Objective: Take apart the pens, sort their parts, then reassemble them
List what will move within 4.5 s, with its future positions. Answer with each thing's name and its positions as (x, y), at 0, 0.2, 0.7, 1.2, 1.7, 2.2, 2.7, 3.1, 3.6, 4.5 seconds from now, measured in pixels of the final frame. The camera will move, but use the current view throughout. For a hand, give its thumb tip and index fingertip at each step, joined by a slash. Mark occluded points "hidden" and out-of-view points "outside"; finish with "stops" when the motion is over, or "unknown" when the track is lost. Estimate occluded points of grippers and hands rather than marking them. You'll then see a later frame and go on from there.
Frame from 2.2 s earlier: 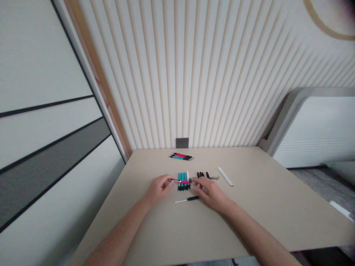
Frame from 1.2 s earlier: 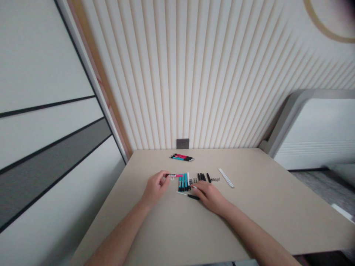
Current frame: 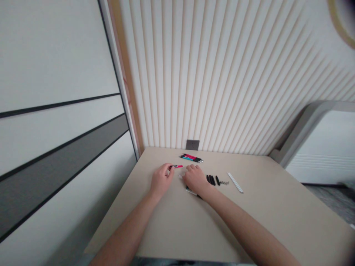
red pen barrel: (176, 167) (177, 167) (177, 167) (178, 167) (183, 170) (192, 175) (199, 176) stops
left hand: (173, 168)/(174, 168) (174, 168)/(174, 168) (174, 168)/(175, 168) (174, 169)/(175, 167) (179, 174)/(183, 171) (184, 180)/(188, 177) (188, 187)/(191, 184) (189, 190)/(188, 188) (182, 179)/(186, 173) (182, 179)/(186, 178)
right hand: (186, 177)/(187, 178) (183, 178)/(187, 177) (190, 174)/(190, 177) (187, 177)/(188, 178) (193, 181)/(190, 181) (190, 194)/(187, 190) (194, 191)/(191, 189) (196, 192)/(191, 190) (203, 187)/(200, 187) (203, 190)/(200, 188)

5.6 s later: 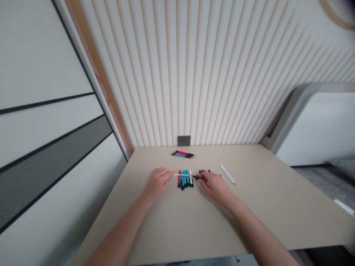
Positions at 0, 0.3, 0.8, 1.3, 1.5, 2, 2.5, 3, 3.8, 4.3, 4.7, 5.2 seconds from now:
black pen grip: (196, 177) (190, 190) stops
white ink refill: (183, 175) (181, 172) (185, 176) (182, 171) (183, 173) (188, 174) (203, 168) (232, 164) (227, 162) (223, 169) (223, 172) (224, 173)
left hand: (173, 176)/(175, 176) (172, 174)/(174, 174) (176, 178)/(177, 178) (174, 176)/(176, 176) (175, 177)/(176, 177) (179, 179)/(181, 179) (186, 190)/(189, 181) (186, 191)/(191, 186) (186, 188)/(189, 188) stops
right hand: (201, 180)/(200, 179) (196, 192)/(194, 192) (198, 177)/(197, 176) (200, 177)/(200, 179) (196, 178)/(198, 180) (193, 178)/(191, 181) (205, 166)/(201, 167) (232, 167)/(229, 170) (227, 165)/(225, 165) (226, 171)/(222, 172) (228, 174)/(222, 175) (223, 173)/(221, 172)

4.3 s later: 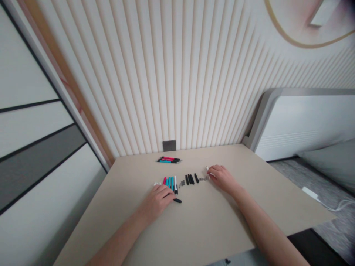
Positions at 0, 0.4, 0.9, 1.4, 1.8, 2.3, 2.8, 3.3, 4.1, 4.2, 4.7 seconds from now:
red pen barrel: (165, 181) (165, 181) (165, 181) (165, 181) (165, 181) (165, 181) (165, 181) (165, 181) (161, 189) (160, 189) (163, 186)
black pen grip: (177, 200) (177, 201) (177, 200) (177, 201) (176, 198) (179, 194) (196, 175) (196, 179) hidden hidden hidden
white ink refill: (209, 172) (209, 176) (210, 176) (209, 171) (208, 172) (212, 178) stops
left hand: (173, 200)/(176, 199) (173, 200)/(175, 200) (173, 200)/(175, 200) (173, 199)/(175, 200) (172, 197)/(175, 197) (175, 197)/(175, 194) (173, 199)/(178, 190) (174, 197)/(179, 193) (162, 202)/(165, 192) (162, 202)/(165, 194) (167, 201)/(169, 195)
right hand: (211, 175)/(208, 176) (214, 177)/(209, 179) (209, 177)/(207, 176) (211, 176)/(209, 171) (211, 177)/(206, 172) (186, 199)/(180, 193) (198, 179)/(197, 176) (196, 181)/(195, 181) (180, 190)/(181, 190) (179, 191)/(179, 190) (181, 188)/(182, 190)

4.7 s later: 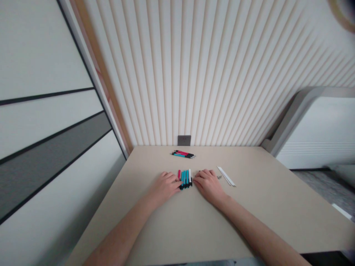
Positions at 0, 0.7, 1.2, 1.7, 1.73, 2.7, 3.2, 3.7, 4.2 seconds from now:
red pen with clip: hidden hidden hidden hidden hidden (186, 151) (191, 166) (186, 178) (186, 177)
black pen grip with refill: hidden hidden hidden hidden hidden (194, 152) (204, 169) (199, 179) (199, 178)
left hand: (180, 191)/(183, 186) (184, 190)/(186, 184) (185, 190)/(185, 185) (183, 184)/(184, 179) (181, 182)/(182, 177) (175, 178)/(177, 178) (175, 177)/(176, 167) (178, 180)/(179, 177) (178, 180)/(179, 173)
right hand: (195, 181)/(195, 183) (191, 188)/(188, 183) (192, 187)/(189, 185) (197, 174)/(194, 173) (198, 170)/(195, 170) (199, 151)/(197, 152) (211, 170)/(208, 171) (206, 176)/(205, 182) (205, 177)/(205, 184)

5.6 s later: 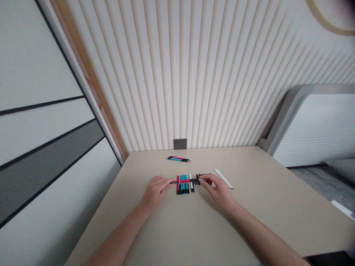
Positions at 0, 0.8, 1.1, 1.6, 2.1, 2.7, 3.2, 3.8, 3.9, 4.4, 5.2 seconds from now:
right hand: (201, 182)/(199, 181) (220, 168)/(216, 167) (223, 174)/(220, 173) (220, 180)/(218, 180) (203, 181)/(198, 182) (199, 187)/(194, 183) stops

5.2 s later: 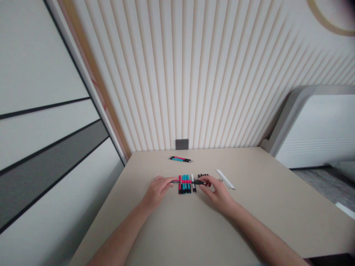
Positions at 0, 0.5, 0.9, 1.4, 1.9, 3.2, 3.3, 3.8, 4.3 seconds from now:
red pen with clip: (182, 182) (177, 177) (173, 174) (176, 175) (174, 180) (174, 183) (175, 183) (175, 186) (175, 186)
black pen grip with refill: (199, 182) (199, 179) (200, 177) (190, 205) stops
small white pen piece: hidden hidden hidden hidden (179, 169) (180, 168) (179, 168) (172, 181) hidden
left hand: (171, 185)/(177, 180) (168, 181)/(171, 177) (164, 178)/(167, 174) (169, 180)/(172, 176) (174, 185)/(177, 182) (179, 194)/(180, 193) (179, 194)/(180, 192) (164, 180)/(166, 183) (182, 214)/(179, 204)
right hand: (202, 186)/(199, 183) (205, 182)/(201, 179) (206, 180)/(203, 178) (196, 206)/(191, 206) (196, 205)/(193, 204) (182, 166)/(182, 167) (181, 168)/(181, 168) (176, 181)/(175, 183) (183, 192)/(181, 191)

